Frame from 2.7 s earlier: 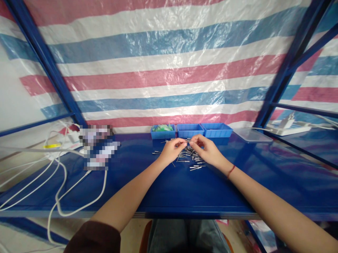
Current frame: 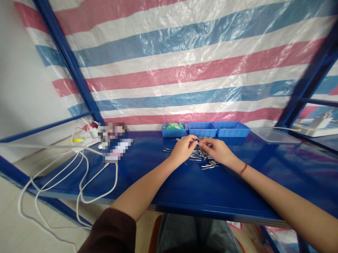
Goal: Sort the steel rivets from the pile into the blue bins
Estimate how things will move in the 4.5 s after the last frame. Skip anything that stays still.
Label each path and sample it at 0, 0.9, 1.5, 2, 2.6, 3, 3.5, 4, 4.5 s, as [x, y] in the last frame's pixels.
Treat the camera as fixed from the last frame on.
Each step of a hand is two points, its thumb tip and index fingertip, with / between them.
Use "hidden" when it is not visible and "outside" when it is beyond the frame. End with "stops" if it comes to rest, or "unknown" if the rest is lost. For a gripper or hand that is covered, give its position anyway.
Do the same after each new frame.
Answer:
steel rivet: [198, 141] [199, 139] [212, 129] hidden hidden hidden hidden hidden hidden
steel rivet: hidden hidden hidden hidden hidden [200, 144] [201, 141] [202, 139] [230, 120]
left hand: [197, 143]/[198, 139] [198, 138]/[197, 139] [199, 146]/[199, 141] [201, 154]/[201, 154] [196, 150]/[199, 147] [197, 145]/[200, 144] [202, 144]/[203, 146] [201, 141]/[201, 140] [196, 152]/[195, 150]
right hand: [200, 144]/[198, 146] [199, 140]/[198, 143] [213, 129]/[214, 130] [225, 126]/[226, 121] [204, 147]/[201, 148] [201, 143]/[201, 146] [202, 141]/[202, 142] [203, 141]/[203, 142] [230, 121]/[231, 122]

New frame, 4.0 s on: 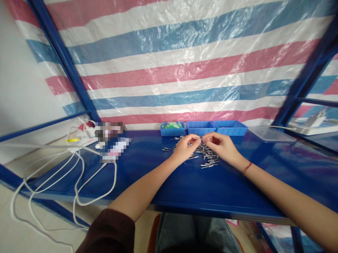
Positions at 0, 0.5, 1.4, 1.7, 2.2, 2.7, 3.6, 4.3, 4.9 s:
steel rivet: [201, 138] [228, 119] hidden hidden hidden hidden hidden hidden hidden
steel rivet: hidden hidden [195, 142] [197, 138] [199, 138] [198, 137] [220, 124] hidden hidden
left hand: [200, 141]/[200, 139] [195, 151]/[194, 149] [194, 143]/[195, 145] [197, 140]/[198, 140] [202, 142]/[201, 143] [202, 140]/[201, 141] [199, 148]/[197, 146] [196, 146]/[198, 148] [199, 140]/[201, 141]
right hand: [202, 140]/[202, 141] [229, 120]/[229, 122] [203, 139]/[201, 140] [198, 141]/[198, 140] [200, 137]/[200, 138] [200, 138]/[199, 137] [220, 122]/[221, 129] [210, 134]/[209, 137] [199, 138]/[198, 140]

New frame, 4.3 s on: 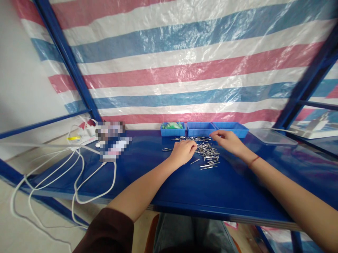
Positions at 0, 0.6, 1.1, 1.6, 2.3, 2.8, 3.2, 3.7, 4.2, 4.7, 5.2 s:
left hand: [196, 147]/[198, 149] [199, 141]/[201, 142] [200, 141]/[199, 140] [197, 136]/[196, 136] [196, 137]/[198, 140] [199, 156]/[197, 153] [195, 145]/[196, 147] [200, 145]/[202, 145] [202, 145]/[203, 145] [200, 142]/[200, 142] [196, 152]/[196, 149]
right hand: [210, 135]/[210, 138] [199, 139]/[198, 140] [202, 137]/[203, 140] [196, 144]/[197, 147] [203, 137]/[204, 141] [224, 122]/[223, 125] [211, 136]/[209, 136] [201, 143]/[200, 142] [201, 142]/[200, 143] [202, 142]/[199, 143] [234, 123]/[235, 127]

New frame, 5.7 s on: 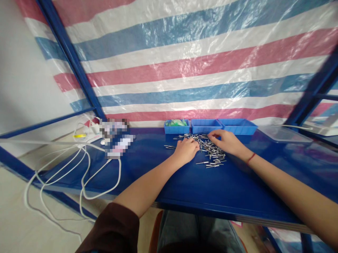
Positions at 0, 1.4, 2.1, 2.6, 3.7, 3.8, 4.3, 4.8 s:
steel rivet: hidden [204, 135] [242, 122] hidden hidden hidden hidden hidden
steel rivet: hidden hidden hidden hidden [204, 137] [203, 137] [202, 132] [246, 120]
left hand: [199, 148]/[198, 150] [203, 138]/[203, 139] [193, 145]/[190, 141] [194, 145]/[193, 147] [205, 140]/[205, 142] [205, 141]/[205, 142] [201, 137]/[199, 133] [198, 147]/[197, 147]
right hand: [210, 137]/[208, 138] [207, 133]/[206, 136] [241, 124]/[241, 125] [203, 141]/[200, 143] [205, 137]/[204, 138] [205, 137]/[204, 138] [211, 132]/[209, 136] [244, 121]/[245, 123]

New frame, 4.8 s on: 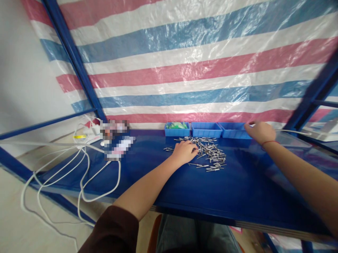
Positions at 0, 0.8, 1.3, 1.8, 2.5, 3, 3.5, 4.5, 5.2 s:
steel rivet: hidden [201, 141] [204, 140] [204, 140] [215, 132] hidden hidden hidden hidden
left hand: [198, 150]/[198, 150] [201, 143]/[202, 145] [203, 141]/[202, 141] [203, 138]/[201, 138] [203, 143]/[205, 142] [201, 153]/[202, 151] [200, 153]/[201, 151] [198, 139]/[200, 138] [206, 145]/[207, 147]
right hand: [245, 125]/[245, 127] [203, 144]/[201, 143] [203, 143]/[204, 144] [204, 140]/[204, 144] [216, 129]/[218, 132] [244, 123]/[245, 125] [207, 142]/[204, 142] stops

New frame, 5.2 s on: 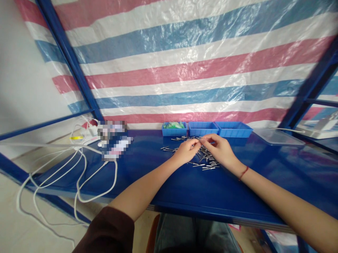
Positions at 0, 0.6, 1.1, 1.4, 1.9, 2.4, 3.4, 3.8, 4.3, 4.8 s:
steel rivet: [200, 141] [211, 128] [244, 125] hidden hidden hidden hidden hidden hidden hidden
steel rivet: hidden hidden hidden hidden hidden [195, 140] [200, 138] [214, 125] [238, 126] hidden
left hand: [202, 144]/[203, 146] [196, 141]/[196, 140] [196, 152]/[194, 152] [193, 150]/[196, 147] [192, 149]/[191, 151] [193, 137]/[196, 136] [199, 141]/[199, 140] [198, 146]/[197, 141] [198, 152]/[196, 152] [200, 143]/[199, 143]
right hand: [202, 140]/[201, 141] [216, 129]/[215, 133] [242, 125]/[246, 130] [221, 129]/[220, 132] [203, 146]/[202, 149] [196, 147]/[196, 150] [202, 139]/[201, 140] [218, 128]/[216, 131] [238, 128]/[238, 127] [197, 148]/[196, 148]

